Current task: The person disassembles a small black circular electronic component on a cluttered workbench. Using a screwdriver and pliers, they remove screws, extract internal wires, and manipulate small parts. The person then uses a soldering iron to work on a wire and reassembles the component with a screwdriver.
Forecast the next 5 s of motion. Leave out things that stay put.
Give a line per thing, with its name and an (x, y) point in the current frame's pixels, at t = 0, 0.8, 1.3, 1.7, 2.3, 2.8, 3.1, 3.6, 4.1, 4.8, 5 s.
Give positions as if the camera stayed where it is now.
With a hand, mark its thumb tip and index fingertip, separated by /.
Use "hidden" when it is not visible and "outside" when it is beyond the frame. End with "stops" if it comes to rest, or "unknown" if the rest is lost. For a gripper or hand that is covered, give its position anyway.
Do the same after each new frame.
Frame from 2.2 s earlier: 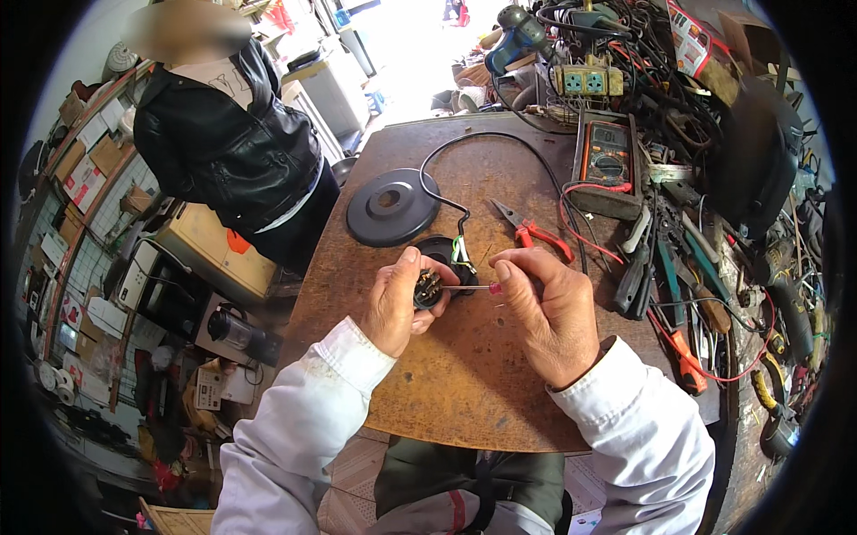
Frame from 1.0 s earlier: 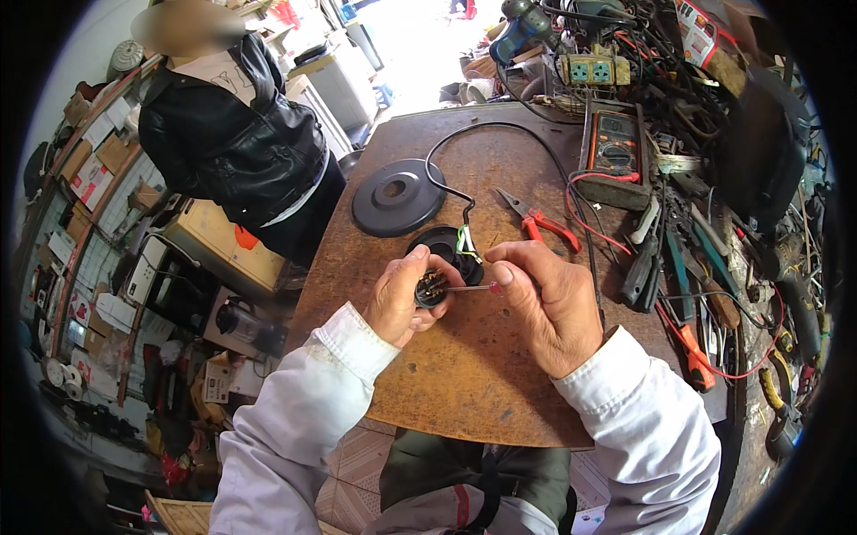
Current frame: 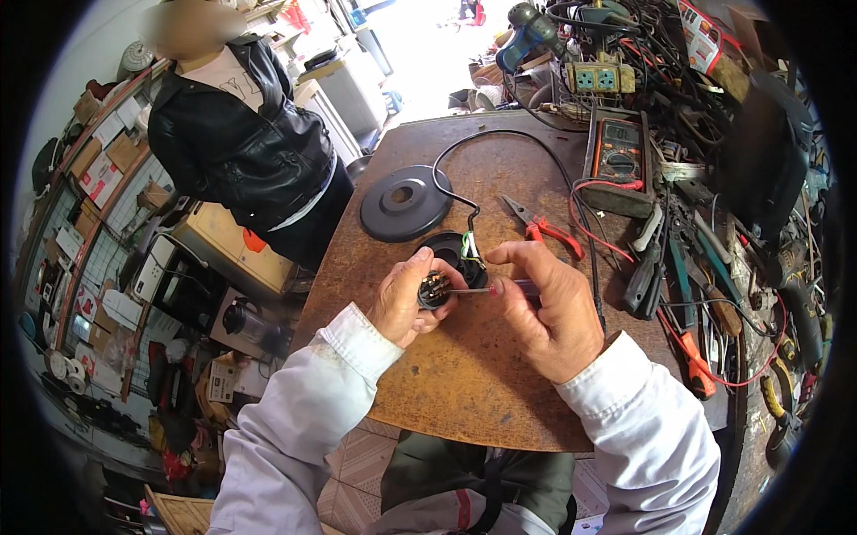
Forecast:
small screwdriver with clear pink handle: (495, 289) (499, 284) (508, 281) (508, 282) (504, 279) (514, 277) (513, 277) (513, 274) (519, 275) (530, 301) (528, 303)
right hand: (502, 285)/(500, 263) (503, 277)/(504, 262) (513, 266)/(515, 258) (513, 269)/(516, 261) (511, 265)/(513, 256) (520, 259)/(520, 257) (517, 261)/(520, 262) (519, 277)/(522, 269) (538, 287)/(534, 280) (546, 310)/(546, 299) (546, 309)/(543, 303)

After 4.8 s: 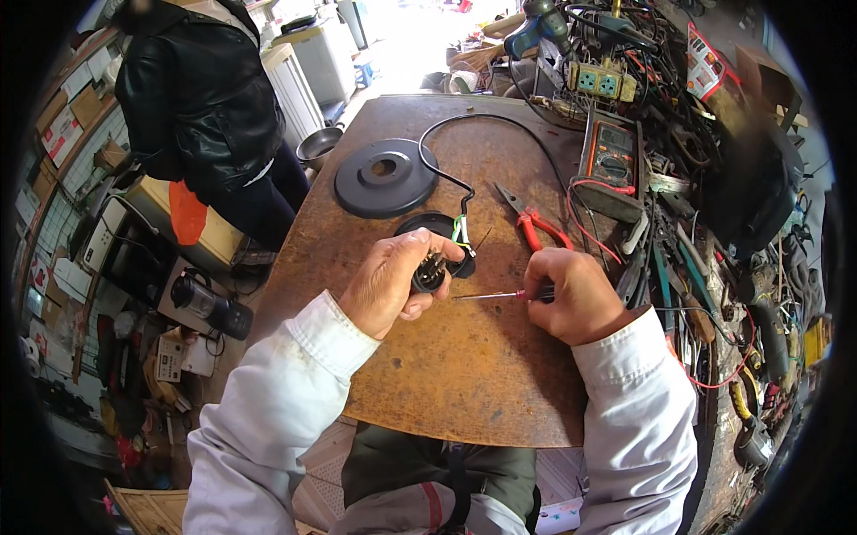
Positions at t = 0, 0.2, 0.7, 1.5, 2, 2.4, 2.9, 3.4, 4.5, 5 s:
small round black connector with brass contacts: (428, 273) (434, 279) (442, 291) (450, 292) (452, 292) (449, 289) (450, 288) (425, 269) (419, 264) (429, 290)
left hand: (424, 227)/(453, 263) (430, 233)/(450, 263) (436, 237)/(458, 272) (449, 243)/(466, 283) (448, 238)/(465, 281) (443, 237)/(462, 276) (446, 237)/(461, 278) (455, 273)/(462, 277) (456, 275)/(449, 275) (459, 289)/(461, 278)
right hand: (534, 304)/(535, 293) (533, 303)/(531, 296) (481, 289)/(474, 281) (475, 292)/(472, 295) (476, 289)/(473, 295) (474, 288)/(473, 297) (479, 289)/(476, 298) (489, 280)/(488, 284) (497, 299)/(494, 288) (481, 284)/(474, 280)

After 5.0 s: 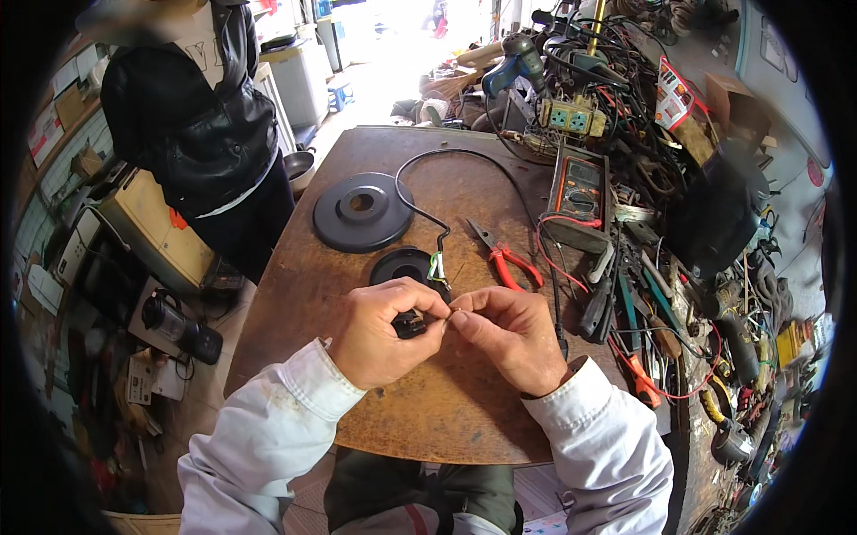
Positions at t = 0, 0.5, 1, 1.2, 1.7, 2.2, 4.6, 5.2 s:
small round black connector with brass contacts: (408, 322) (405, 316) (392, 302) (389, 298) (369, 295) hidden hidden hidden
small brass contact strip: (449, 316) (450, 310) (434, 293) (432, 288) hidden hidden hidden hidden
left hand: (437, 321)/(439, 311) (440, 320)/(437, 315) (429, 299)/(426, 304) (426, 294)/(422, 297) (399, 287)/(393, 299) (388, 273)/(384, 275) (358, 270)/(357, 265) (363, 268)/(366, 267)
right hand: (458, 316)/(450, 313) (460, 320)/(454, 307) (498, 282)/(518, 266) (491, 283)/(510, 266) (491, 271)/(499, 254) (683, 409)/(686, 401) (772, 429)/(785, 419) (759, 427)/(776, 422)

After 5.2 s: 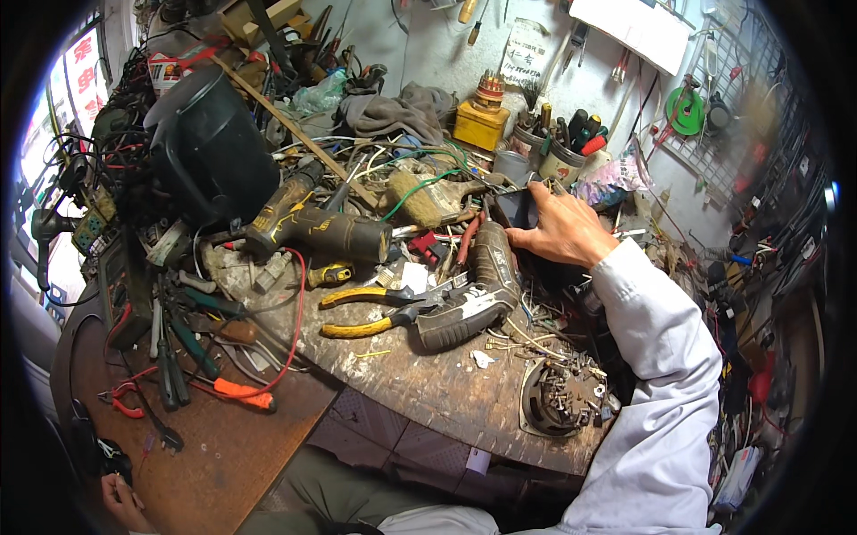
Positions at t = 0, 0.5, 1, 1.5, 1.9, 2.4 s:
black smartphone: (538, 241) (571, 221) (579, 202) (562, 213) (562, 213) hidden
black and yellow cordless drill: (316, 227) (316, 227) (316, 227) (316, 227) (307, 223) (368, 174)
left hand: (115, 471)/(117, 468) (116, 469)/(119, 466) (117, 476)/(122, 477) (121, 483)/(126, 491) stops
right hand: (513, 236)/(545, 200) (544, 194)/(568, 178) (550, 213)/(568, 184) (430, 263)/(422, 213) (353, 257)/(366, 214) (415, 201)/(424, 159)

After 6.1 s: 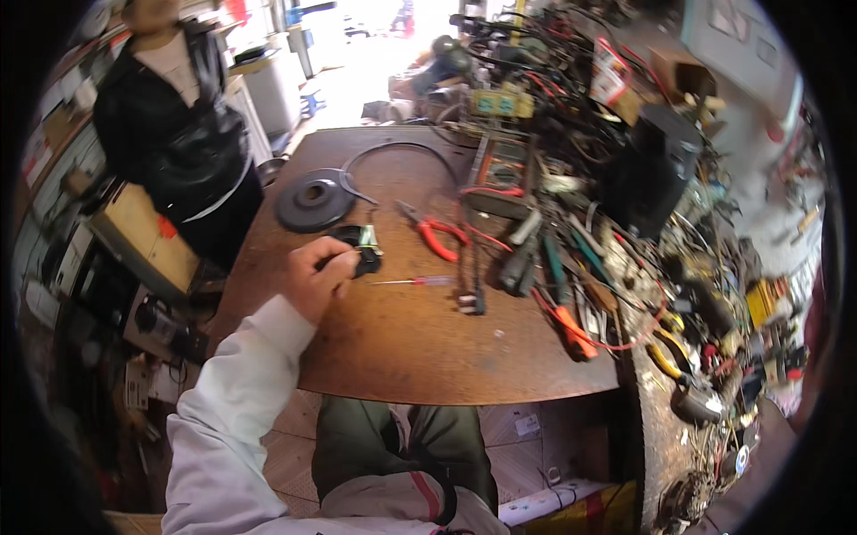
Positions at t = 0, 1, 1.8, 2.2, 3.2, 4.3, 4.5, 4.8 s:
thin flat metal file: hidden (400, 234) (384, 263) stops
left hand: (347, 259)/(349, 265) (348, 246)/(350, 254) (358, 257)/(358, 261) (356, 257)/(364, 259) stops
right hand: (816, 224)/(802, 224) (407, 254)/(406, 235) (389, 274)/(391, 271) (393, 268)/(395, 268) (393, 276)/(399, 268) stops

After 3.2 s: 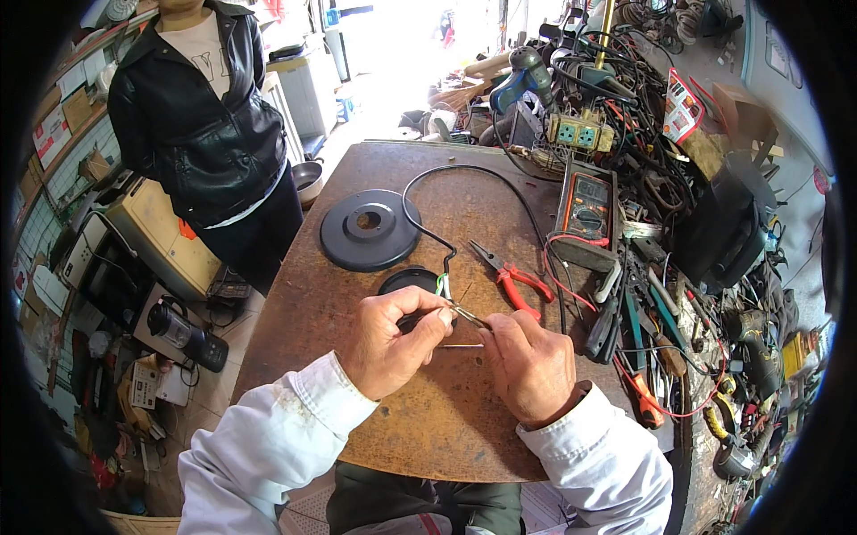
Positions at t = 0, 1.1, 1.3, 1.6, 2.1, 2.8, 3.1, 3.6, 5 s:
right hand: (484, 338)/(494, 329) (483, 342)/(493, 335) (484, 341)/(492, 337) (483, 338)/(492, 335) (485, 334)/(471, 355) (488, 334)/(473, 361) stops

